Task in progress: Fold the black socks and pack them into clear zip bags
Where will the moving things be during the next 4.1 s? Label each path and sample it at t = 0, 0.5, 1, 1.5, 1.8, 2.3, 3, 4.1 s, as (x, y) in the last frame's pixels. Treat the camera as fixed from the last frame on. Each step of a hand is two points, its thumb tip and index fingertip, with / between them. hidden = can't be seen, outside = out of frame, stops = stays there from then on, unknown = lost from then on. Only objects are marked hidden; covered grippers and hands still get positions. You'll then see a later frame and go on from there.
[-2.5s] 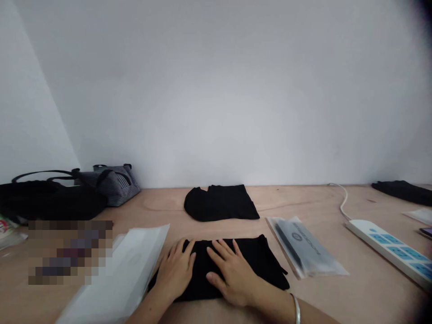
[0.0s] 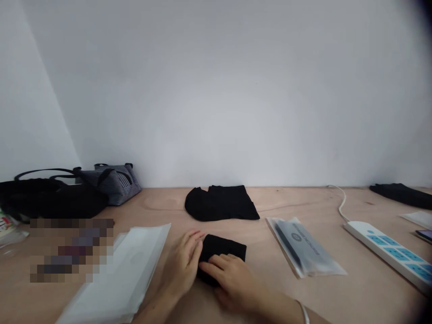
black fabric sock: (222, 259) (219, 264) (224, 271) (223, 268) (228, 262) (241, 255) (244, 251) (233, 273)
clear zip bag with logo: (124, 272) (124, 272) (124, 272) (124, 272) (124, 272) (128, 270) (199, 269) (202, 264)
left hand: (200, 242)/(205, 234) (213, 273)/(223, 257) (209, 261)/(212, 240) (215, 268)/(218, 245) (203, 252)/(203, 237) (154, 246)/(149, 257) (216, 256)/(218, 264) (223, 250)/(224, 264)
right hand: (217, 292)/(199, 267) (235, 290)/(224, 263) (241, 252)/(236, 244) (230, 285)/(220, 255) (229, 275)/(225, 251) (229, 286)/(229, 244) (242, 262)/(235, 239) (221, 266)/(219, 252)

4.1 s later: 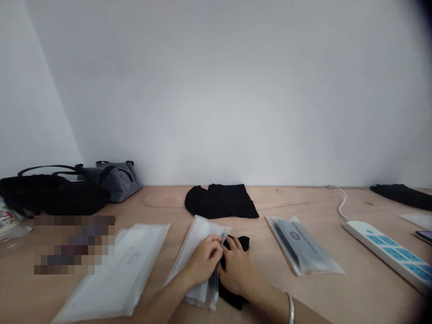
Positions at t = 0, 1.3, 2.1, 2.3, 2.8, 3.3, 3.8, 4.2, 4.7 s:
black fabric sock: (232, 270) (221, 268) (223, 264) (223, 257) (223, 253) (222, 256) (227, 258) (225, 258) (233, 236)
clear zip bag with logo: (200, 259) (216, 247) (219, 250) (221, 252) (222, 252) (222, 254) (227, 256) (225, 255) (233, 236)
left hand: (221, 247)/(222, 261) (220, 291)/(230, 260) (210, 277)/(225, 270) (209, 273)/(220, 275) (183, 282)/(196, 278) (187, 279)/(196, 285) (216, 279)/(224, 248) (222, 271)/(222, 244) (198, 243)/(199, 236)
right hand: (219, 263)/(218, 249) (238, 284)/(228, 258) (243, 266)/(236, 267) (246, 259)/(243, 268) (196, 293)/(200, 284) (242, 276)/(244, 285) (242, 305)/(230, 250) (231, 294)/(220, 248) (247, 249)/(226, 237)

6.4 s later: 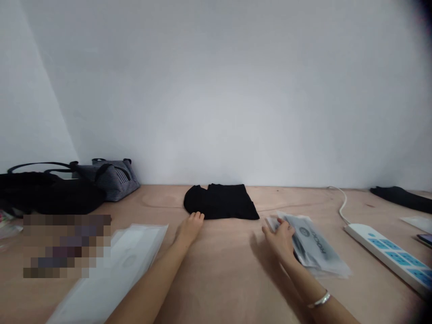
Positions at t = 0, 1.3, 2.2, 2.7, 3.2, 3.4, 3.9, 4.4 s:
black fabric sock: hidden (221, 255) (221, 285) (219, 258) (219, 256) (220, 256) (219, 256) (225, 254)
right hand: (267, 226)/(278, 220) (233, 262)/(231, 237) outside (259, 232)/(248, 229) (234, 260)/(236, 238) (236, 261)/(238, 238) (206, 263)/(206, 241) (209, 259)/(209, 238)

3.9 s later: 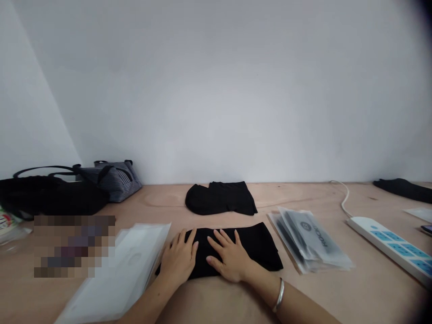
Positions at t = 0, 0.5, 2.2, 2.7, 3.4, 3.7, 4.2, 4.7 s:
black fabric sock: (221, 251) (226, 249) (216, 244) (222, 251) (228, 263) (228, 264) (234, 255) (240, 247)
left hand: (193, 243)/(194, 229) (182, 243)/(185, 231) unknown
right hand: (208, 259)/(208, 237) (211, 255)/(211, 234) (207, 269)/(199, 234) (238, 273)/(230, 252) (240, 239)/(238, 233) (237, 256)/(229, 237) (234, 263)/(235, 239) (231, 279)/(230, 238)

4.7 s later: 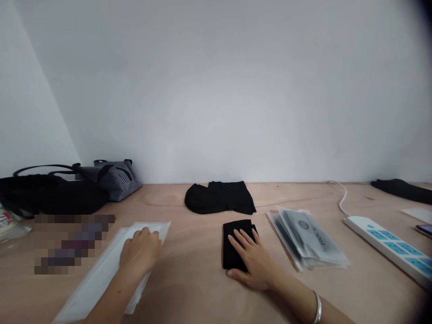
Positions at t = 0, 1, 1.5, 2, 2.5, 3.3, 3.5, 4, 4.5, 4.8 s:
black fabric sock: (239, 245) (245, 239) (240, 252) (233, 258) (224, 271) (221, 258) (221, 253) (220, 247) stops
clear zip bag with logo: (126, 268) (203, 261) (202, 259) (200, 256) (210, 247) (215, 243) (217, 243) stops
left hand: (159, 239)/(156, 244) (218, 242)/(219, 251) (218, 242)/(220, 249) (220, 237)/(223, 244) (224, 271)/(229, 254) (215, 271)/(227, 254) (210, 271)/(223, 257) (204, 259)/(209, 258) (184, 264)/(188, 271) (188, 264)/(195, 266)
right hand: (230, 276)/(229, 236) (243, 245)/(236, 233) (229, 257)/(222, 240) (220, 256)/(217, 241) (240, 308)/(226, 256) (236, 267)/(231, 255) (239, 261)/(233, 255) (239, 256)/(239, 258) (190, 272)/(194, 271) (228, 268)/(229, 272)

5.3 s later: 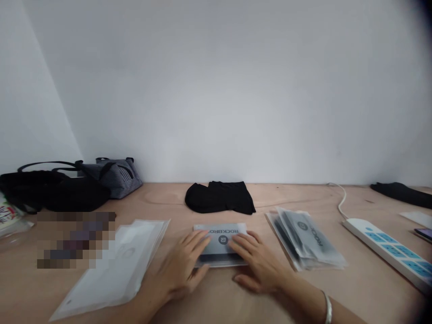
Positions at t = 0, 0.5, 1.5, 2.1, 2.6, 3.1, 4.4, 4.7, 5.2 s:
clear zip bag with logo: (221, 245) (221, 243) hidden (307, 231) stops
black fabric sock: (220, 197) (220, 197) (220, 197) (219, 197) (218, 220) (217, 245) (218, 271) (218, 251) (220, 244)
left hand: (205, 264)/(214, 240) (213, 250)/(215, 230) (205, 237)/(206, 228) unknown
right hand: (238, 281)/(229, 246) (225, 268)/(214, 240) unknown

